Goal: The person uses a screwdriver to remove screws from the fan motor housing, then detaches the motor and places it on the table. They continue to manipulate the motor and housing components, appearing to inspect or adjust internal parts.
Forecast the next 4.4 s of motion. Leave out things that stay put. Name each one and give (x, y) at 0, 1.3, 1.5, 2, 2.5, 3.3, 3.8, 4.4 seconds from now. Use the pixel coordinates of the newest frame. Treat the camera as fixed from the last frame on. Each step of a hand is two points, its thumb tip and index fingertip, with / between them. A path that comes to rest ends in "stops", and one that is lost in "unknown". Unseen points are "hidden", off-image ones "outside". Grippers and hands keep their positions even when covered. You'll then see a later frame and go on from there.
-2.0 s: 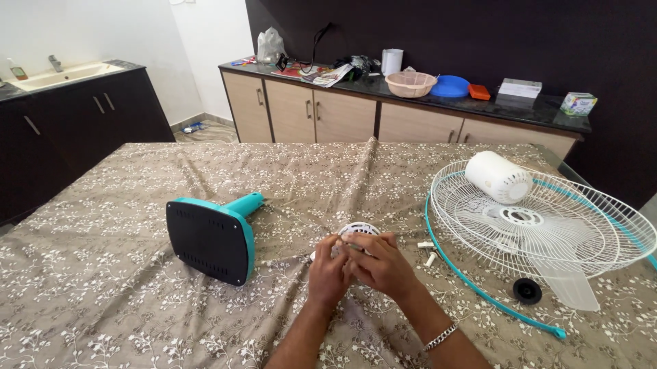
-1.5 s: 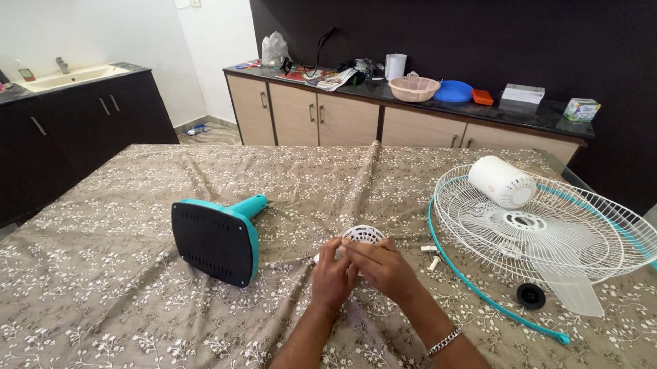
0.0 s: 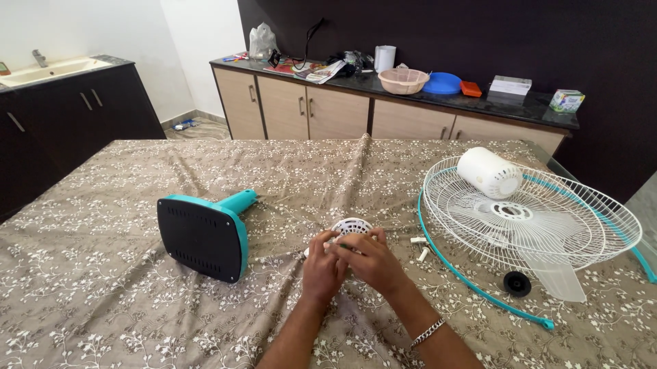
green-handled screwdriver: hidden hidden hidden (353, 245) (377, 226) (365, 238) stops
left hand: (349, 253)/(346, 248) (340, 243)/(339, 234) (345, 251)/(344, 244) (347, 251)/(346, 244) stops
right hand: (336, 261)/(330, 248) (341, 243)/(333, 229) (341, 245)/(333, 235) (350, 248)/(346, 232) (371, 231)/(381, 211) (361, 242)/(363, 233) stops

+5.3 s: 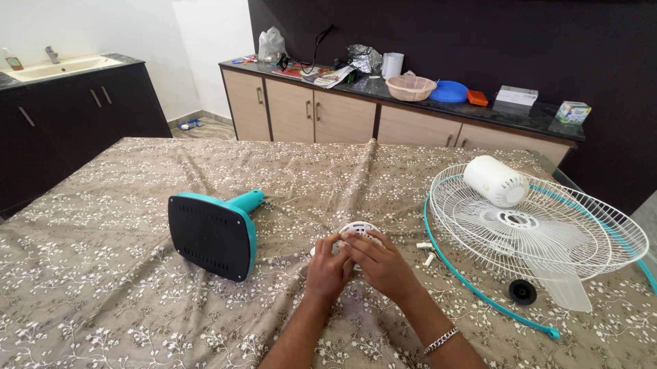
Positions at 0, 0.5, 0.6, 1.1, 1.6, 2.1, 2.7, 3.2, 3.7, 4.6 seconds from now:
green-handled screwdriver: hidden hidden hidden (416, 230) (389, 262) (390, 257) (391, 258) stops
left hand: (353, 256)/(351, 249) (351, 253)/(350, 253) (350, 253)/(349, 252) (355, 256)/(356, 250) (355, 256)/(341, 240) (361, 273)/(335, 231) (359, 271)/(337, 232) (347, 263)/(335, 229) stops
right hand: (354, 258)/(343, 246) (347, 260)/(343, 252) (348, 260)/(345, 251) (406, 223)/(402, 215) (374, 258)/(376, 252) (377, 252)/(374, 251) (377, 253)/(376, 248) (379, 253)/(380, 248) (381, 253)/(379, 248) (386, 260)/(388, 248)

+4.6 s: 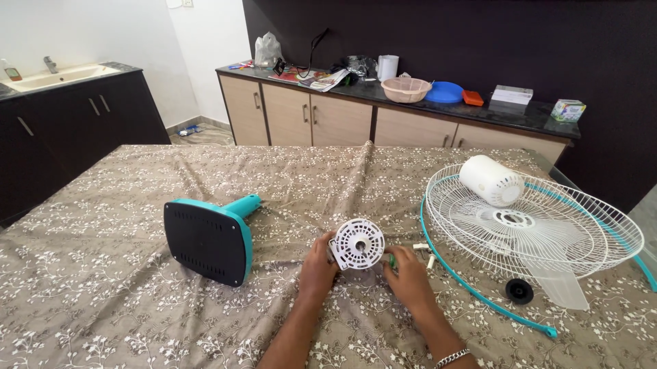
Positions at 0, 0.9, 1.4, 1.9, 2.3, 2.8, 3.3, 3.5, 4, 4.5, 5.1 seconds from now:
small metal screw: hidden hidden hidden hidden hidden (390, 253) (375, 250) (369, 250) (364, 250) stops
right hand: (383, 261)/(385, 250) (447, 278)/(449, 279) (438, 280)/(446, 281) (438, 277)/(448, 282) (442, 275)/(448, 278) (391, 253)/(392, 257) (382, 255)/(375, 253) (374, 258)/(368, 256) (367, 254)/(366, 254) stops

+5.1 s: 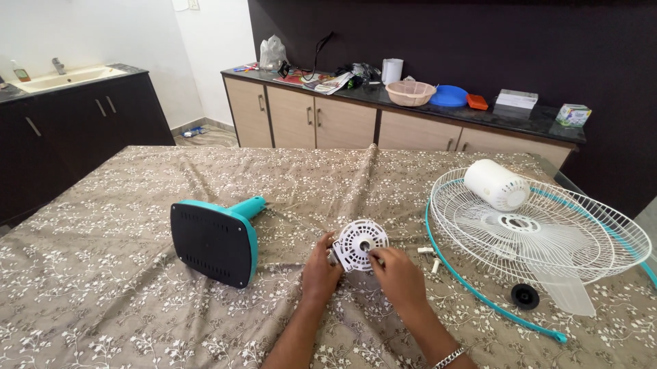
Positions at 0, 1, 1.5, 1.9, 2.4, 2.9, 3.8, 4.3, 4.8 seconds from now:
green-handled screwdriver: (396, 264) (396, 264) (396, 264) (396, 264) (396, 264) (396, 264) (418, 249) (388, 265) (385, 265)
left hand: (342, 266)/(331, 232) (345, 265)/(330, 233) (345, 264)/(328, 233) (342, 264)/(340, 237) (351, 273)/(344, 234) (364, 276)/(342, 235) stops
right hand: (371, 261)/(373, 257) (369, 264)/(374, 260) (393, 255)/(398, 248) (373, 268)/(391, 235) (377, 271)/(378, 247) (394, 257)/(395, 247) (407, 254)/(405, 251) (381, 271)/(389, 261) (375, 271)/(383, 260)

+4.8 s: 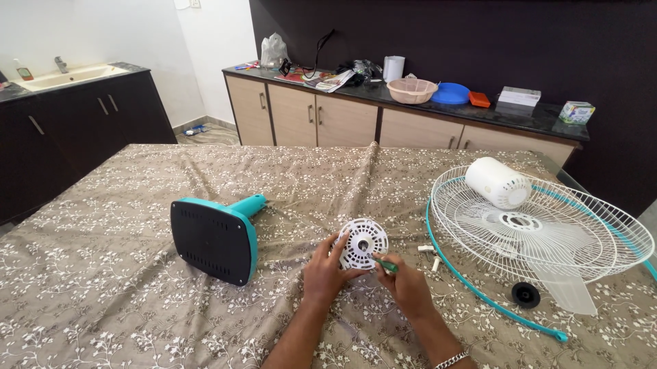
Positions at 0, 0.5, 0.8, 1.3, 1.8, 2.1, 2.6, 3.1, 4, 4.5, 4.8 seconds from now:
right hand: (376, 270)/(384, 259) (364, 272)/(364, 259) (369, 273)/(366, 261) (370, 273)/(367, 263) (371, 269)/(367, 258) (377, 267)/(372, 251) (369, 271)/(365, 257) (365, 271)/(364, 258) (368, 273)/(365, 261) (367, 273)/(364, 259) (367, 271)/(366, 255)

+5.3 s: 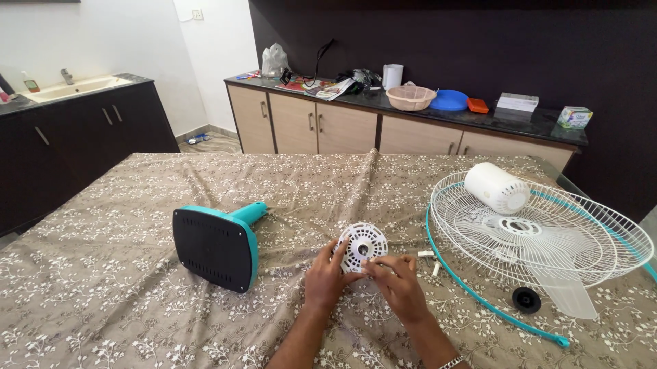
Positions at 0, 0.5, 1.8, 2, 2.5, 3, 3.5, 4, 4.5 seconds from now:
green-handled screwdriver: hidden hidden hidden hidden hidden hidden (385, 269) (396, 264) (400, 262)
right hand: (368, 278)/(365, 264) (366, 280)/(367, 264) (373, 276)/(368, 259) (370, 278)/(366, 267) (372, 277)/(365, 264) (372, 276)/(367, 263) (372, 272)/(378, 259) (385, 260)/(384, 262) (388, 260)/(385, 263)

